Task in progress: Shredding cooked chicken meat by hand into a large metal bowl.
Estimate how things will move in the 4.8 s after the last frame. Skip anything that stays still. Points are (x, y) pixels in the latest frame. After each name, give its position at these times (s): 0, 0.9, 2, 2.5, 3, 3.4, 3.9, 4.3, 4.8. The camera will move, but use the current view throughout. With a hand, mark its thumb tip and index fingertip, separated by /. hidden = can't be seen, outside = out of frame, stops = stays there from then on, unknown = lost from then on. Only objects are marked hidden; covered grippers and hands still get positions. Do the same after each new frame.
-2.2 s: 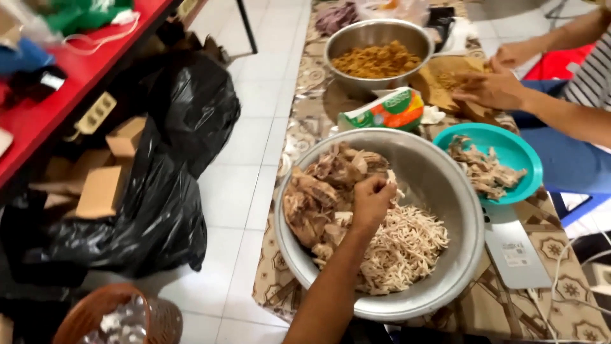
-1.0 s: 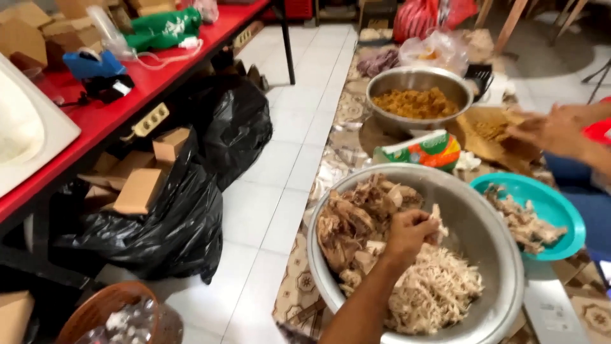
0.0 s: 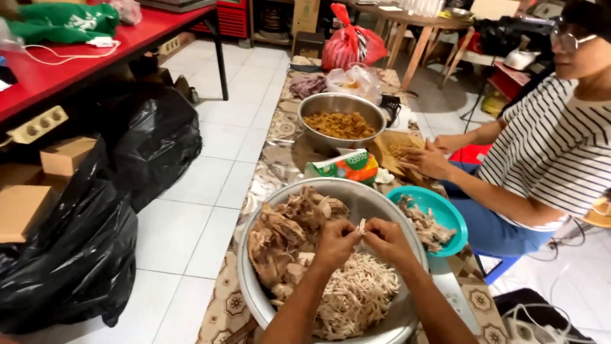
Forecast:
right hand: (365, 233)/(364, 234) (372, 234)/(376, 240) (383, 237)/(382, 237) (369, 239)/(369, 241) (366, 239)/(365, 240) (370, 240)/(370, 240) (372, 238)/(373, 243) (366, 238)/(364, 240) (372, 239)/(374, 240)

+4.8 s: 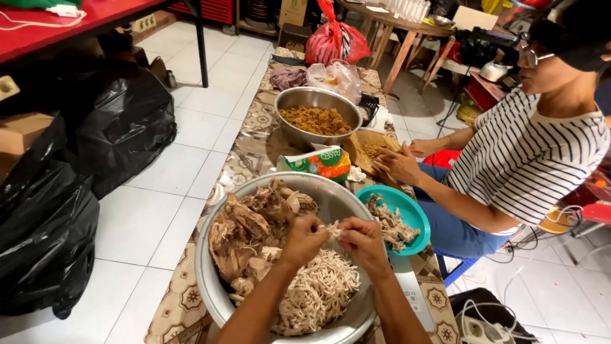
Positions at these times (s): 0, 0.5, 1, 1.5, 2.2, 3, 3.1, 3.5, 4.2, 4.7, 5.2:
small strip of cooked chicken: (333, 230) (327, 232) (322, 234) (330, 225) (333, 221) (337, 218) (337, 219) (334, 228) (332, 224) (336, 227) (334, 222)
left hand: (325, 232)/(323, 236) (312, 222)/(311, 227) (317, 228)/(318, 225) (322, 219)/(321, 219) (307, 254)/(307, 258) (334, 225)/(333, 222) (335, 227)/(334, 225) (327, 222)/(327, 224) (330, 230)/(331, 228) (320, 218)/(321, 218) (333, 223)/(330, 227)
right hand: (340, 233)/(341, 235) (318, 248)/(318, 245) (330, 246)/(322, 234) (338, 226)/(334, 214) (333, 238)/(328, 236) (337, 230)/(334, 227) (337, 230)/(335, 229) (341, 234)/(337, 233) (336, 235)/(332, 234) (351, 229)/(349, 228) (340, 230)/(336, 229)

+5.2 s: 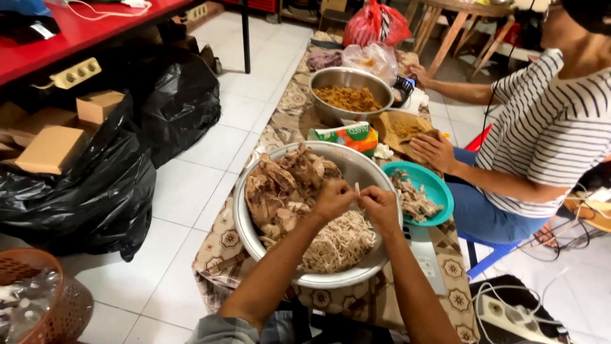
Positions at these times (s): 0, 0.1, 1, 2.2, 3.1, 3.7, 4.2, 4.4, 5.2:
left hand: (356, 193)/(353, 196) (356, 193)/(354, 194) (354, 199)/(353, 199) (327, 208)/(325, 211) (352, 197)/(345, 205) (353, 202)/(348, 206) (346, 197)/(341, 200) (355, 201)/(350, 205) (357, 200)/(353, 203)
right hand: (362, 198)/(358, 197) (359, 198)/(355, 196) (355, 199)/(354, 199) (353, 209)/(349, 207) (355, 200)/(352, 201) (359, 206)/(358, 210) (360, 200)/(360, 205) (355, 203)/(358, 207) (360, 204)/(358, 202)

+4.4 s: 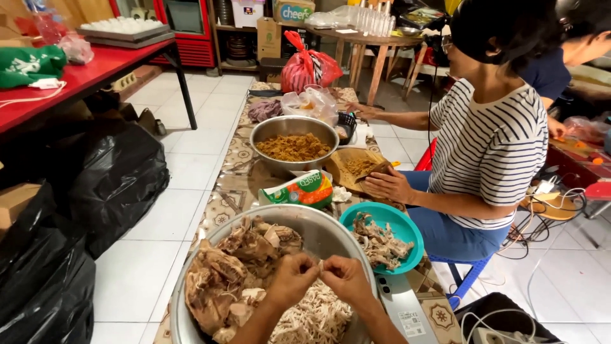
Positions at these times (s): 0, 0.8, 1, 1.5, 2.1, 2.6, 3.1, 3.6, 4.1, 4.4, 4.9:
left hand: (320, 269)/(316, 276) (323, 269)/(319, 273) (324, 271)/(322, 276) (322, 267)/(321, 273) (322, 273)/(321, 270) (316, 277)/(319, 260) (304, 250)/(302, 228) (212, 310)/(174, 272) unknown
right hand: (321, 273)/(325, 278) (326, 274)/(323, 273) (329, 276)/(326, 278) (330, 273)/(325, 274) (327, 268)/(325, 263) (328, 269)/(323, 258) (323, 302)/(319, 293) outside outside (318, 293)/(319, 291) (314, 252)/(317, 258)

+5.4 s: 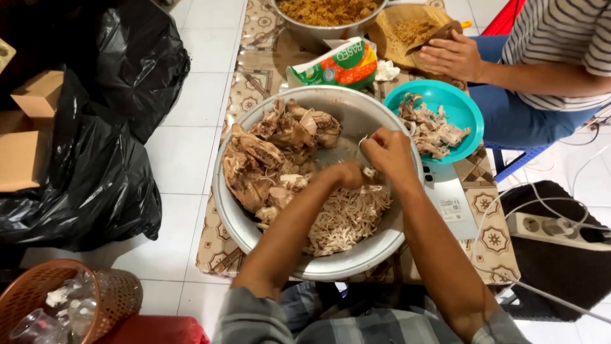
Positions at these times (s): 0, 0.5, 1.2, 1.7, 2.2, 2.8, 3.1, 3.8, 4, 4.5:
thin shred of cooked chicken: (368, 172) (351, 157) (340, 168) (350, 154) (350, 146) (353, 159) (352, 162) (333, 157) (348, 161) (350, 158)
left hand: (361, 196)/(360, 181) (356, 181)/(352, 168) (341, 162)/(342, 164) (350, 159)/(350, 155) (342, 158)/(340, 160) (346, 160)/(347, 159) (352, 169)/(344, 173) (330, 160)/(333, 160) (340, 165)/(343, 163) (339, 166)/(339, 165)
right hand: (365, 144)/(367, 149) (367, 141)/(366, 143) (350, 184)/(348, 183) (350, 168)/(347, 168) (358, 156)/(356, 155) (349, 170)/(349, 169) (355, 174)/(356, 178) (342, 189)/(341, 188) (350, 168)/(350, 167) (362, 155)/(358, 156)

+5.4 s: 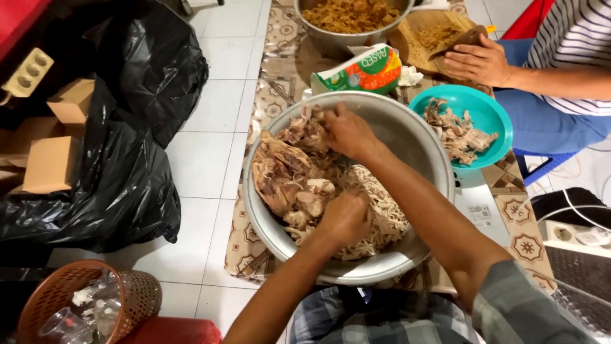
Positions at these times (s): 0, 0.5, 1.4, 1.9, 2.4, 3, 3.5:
pale chunk of cooked chicken: (347, 132) (355, 135) (378, 144) (379, 156) (386, 151) (371, 146) (372, 156)
left hand: (369, 209)/(362, 210) (355, 134)/(361, 143) (374, 154)/(375, 145) (374, 162)/(375, 163) (352, 135)/(347, 122) (370, 153)/(371, 149) (376, 165)/(375, 166)
right hand: (324, 132)/(326, 120) (361, 142)/(358, 136) (379, 152)/(381, 147) (378, 162)/(377, 157) (391, 146)/(389, 134) (386, 155)/(385, 146) (382, 168)/(377, 168)

